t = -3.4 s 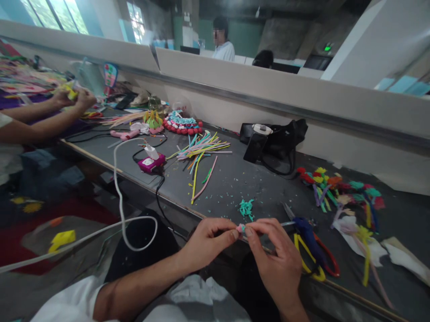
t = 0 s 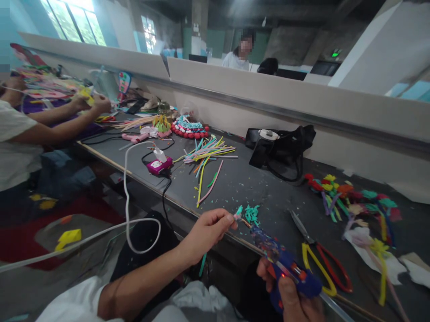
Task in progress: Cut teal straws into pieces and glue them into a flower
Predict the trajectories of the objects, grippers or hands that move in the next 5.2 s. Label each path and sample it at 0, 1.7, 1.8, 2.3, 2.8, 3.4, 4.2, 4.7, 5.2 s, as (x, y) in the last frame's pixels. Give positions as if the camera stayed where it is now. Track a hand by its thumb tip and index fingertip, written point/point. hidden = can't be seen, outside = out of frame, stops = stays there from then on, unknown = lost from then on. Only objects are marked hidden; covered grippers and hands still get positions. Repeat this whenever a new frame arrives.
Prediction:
blue hot glue gun: hidden (281, 263) (280, 262) (327, 243) (328, 246) (330, 252) stops
left hand: (235, 215)/(236, 229) (236, 215)/(236, 230) (235, 215)/(235, 229) (232, 210)/(232, 224) (235, 210)/(236, 225) (235, 213)/(237, 225) (243, 231)/(236, 235) (242, 225)/(235, 230) (242, 226)/(235, 230)

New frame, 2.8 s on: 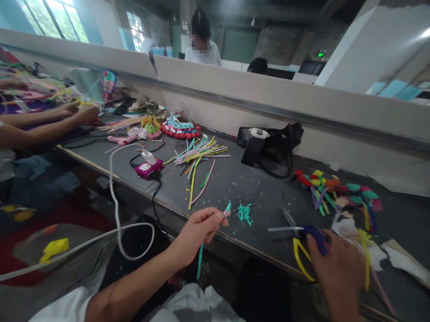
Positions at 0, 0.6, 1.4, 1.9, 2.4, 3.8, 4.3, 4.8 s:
teal-stemmed craft flower with pink and teal head: (226, 214) (225, 216) (228, 225) (222, 218) (222, 219) (222, 219) (230, 224) (232, 228)
short teal piece: hidden hidden hidden (233, 234) (234, 234) (234, 230) (242, 229) (239, 226)
left hand: (224, 212)/(226, 226) (224, 215)/(227, 227) (233, 232)/(227, 237) (232, 226)/(226, 231) (231, 227)/(225, 231) (233, 229)/(226, 234) (231, 224)/(235, 237) (234, 228)/(236, 241)

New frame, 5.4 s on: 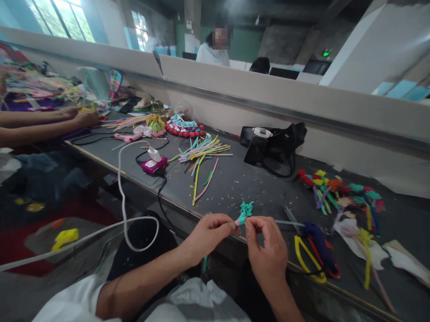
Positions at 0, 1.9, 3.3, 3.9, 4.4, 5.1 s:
teal-stemmed craft flower with pink and teal head: (237, 222) (231, 210) (231, 212) (231, 211) (229, 210) (226, 207)
blue hot glue gun: (317, 241) (331, 256) (269, 254) (269, 255) (296, 258) (317, 237)
left hand: (239, 224)/(240, 237) (230, 209)/(232, 221) (230, 211)/(231, 222) (229, 211)/(231, 222) (228, 209)/(229, 219) (224, 206)/(225, 216)
right hand: (248, 223)/(247, 225) (325, 272)/(305, 257) (255, 266)/(257, 249) (260, 270)/(256, 259) (275, 263)/(282, 249) (312, 240)/(323, 242)

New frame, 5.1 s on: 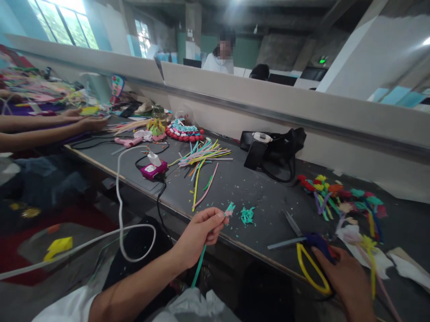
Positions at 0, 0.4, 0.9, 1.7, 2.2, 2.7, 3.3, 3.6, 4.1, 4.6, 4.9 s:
teal-stemmed craft flower with pink and teal head: (227, 214) (229, 215) (226, 215) (233, 225) (227, 222) (227, 223) (229, 223) (231, 226) (229, 229) (226, 220) (227, 221)
left hand: (226, 213)/(227, 224) (227, 215)/(229, 226) (225, 214)/(226, 225) (241, 231)/(232, 235) (235, 232)/(226, 236) (235, 231)/(227, 237) (234, 234)/(235, 235) (233, 233)/(236, 241) (224, 224)/(233, 239) (224, 220)/(226, 231) (226, 221)/(228, 232)
right hand: (315, 247)/(327, 250) (282, 224)/(282, 220) (258, 207)/(255, 210) (243, 239)/(240, 239) (253, 249)/(253, 255) (248, 240)/(245, 241) (256, 232)/(254, 227) (241, 240)/(238, 241) (246, 251)/(249, 265) (258, 223)/(254, 221) (253, 222)/(250, 223)

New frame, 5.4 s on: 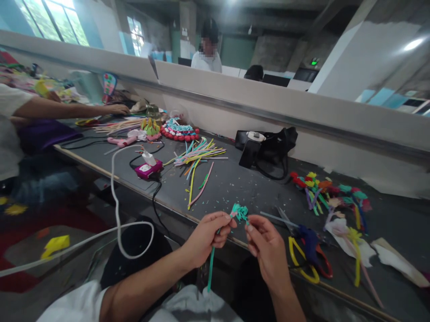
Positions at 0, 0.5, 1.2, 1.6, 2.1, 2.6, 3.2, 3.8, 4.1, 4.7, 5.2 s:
teal-stemmed craft flower with pink and teal head: (232, 216) (233, 218) (236, 224) (237, 226) (236, 226) (231, 219) (232, 220) (230, 216) (231, 217) stops
blue hot glue gun: (309, 243) (309, 243) (309, 243) (309, 243) (309, 243) (309, 243) (307, 240) (349, 261) (293, 267) (276, 261) (275, 262)
left hand: (232, 218)/(234, 227) (233, 220)/(236, 232) (236, 226)/(237, 238) (237, 228)/(237, 240) (236, 228)/(236, 240) (230, 222)/(230, 228) (231, 221)/(232, 232) (228, 218)/(228, 228) (230, 218)/(230, 229) stops
right hand: (249, 225)/(247, 219) (249, 230)/(249, 224) (245, 225)/(246, 223) (246, 225)/(245, 224) (246, 226)/(243, 223) (268, 232)/(265, 224) (297, 241)/(318, 242) (332, 261)/(319, 247) (278, 272)/(269, 262) (257, 267)/(264, 255) (256, 263)/(262, 257)

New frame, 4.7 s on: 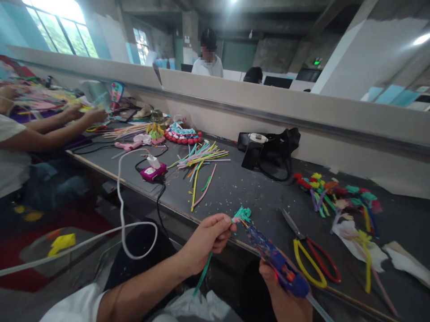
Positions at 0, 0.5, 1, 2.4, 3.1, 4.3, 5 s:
teal-stemmed craft flower with pink and teal head: (234, 220) (235, 220) (236, 220) (229, 213) (227, 212) (227, 202) (236, 212)
blue hot glue gun: (279, 262) (278, 263) (278, 263) (318, 238) (317, 243) stops
left hand: (232, 219)/(234, 231) (234, 219)/(235, 232) (233, 219)/(234, 232) (227, 213)/(227, 223) (225, 212)/(228, 222) (235, 206)/(228, 213) (236, 209)/(239, 221)
right hand: (260, 268)/(268, 257) (259, 264)/(265, 258) (260, 264)/(264, 259) (316, 238)/(332, 237) (248, 218)/(246, 218) (254, 221)/(249, 219) (250, 217)/(248, 220)

